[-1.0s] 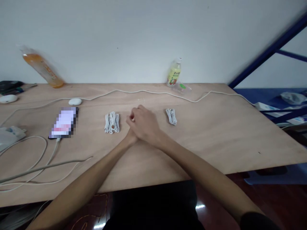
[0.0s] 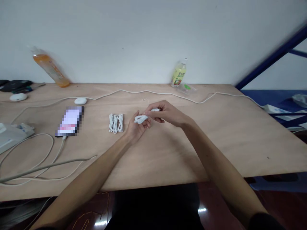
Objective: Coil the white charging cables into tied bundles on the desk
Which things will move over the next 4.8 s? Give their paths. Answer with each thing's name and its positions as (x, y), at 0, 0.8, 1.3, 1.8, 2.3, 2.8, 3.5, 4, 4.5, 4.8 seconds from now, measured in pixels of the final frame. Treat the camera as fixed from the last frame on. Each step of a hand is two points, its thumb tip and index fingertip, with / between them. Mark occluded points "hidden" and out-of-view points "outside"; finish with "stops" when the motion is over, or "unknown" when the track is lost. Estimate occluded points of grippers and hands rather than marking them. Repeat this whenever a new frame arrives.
coiled white charging cable: (141, 119) (150, 117) stops
left hand: (141, 109)/(147, 116) (153, 117)/(151, 115) (153, 117)/(153, 115) (154, 117)/(152, 115) (154, 120)/(151, 113) (155, 120)/(151, 114) (156, 120)/(151, 116) (156, 120)/(152, 117) (157, 121)/(152, 117) (154, 118)/(150, 115)
right hand: (144, 114)/(148, 120) (151, 117)/(151, 115) (153, 116)/(153, 120) (154, 117)/(153, 119) (154, 117)/(155, 120) (153, 118)/(155, 121) (154, 117)/(156, 121) (153, 117)/(157, 123) (153, 118)/(158, 124) (153, 118)/(154, 120)

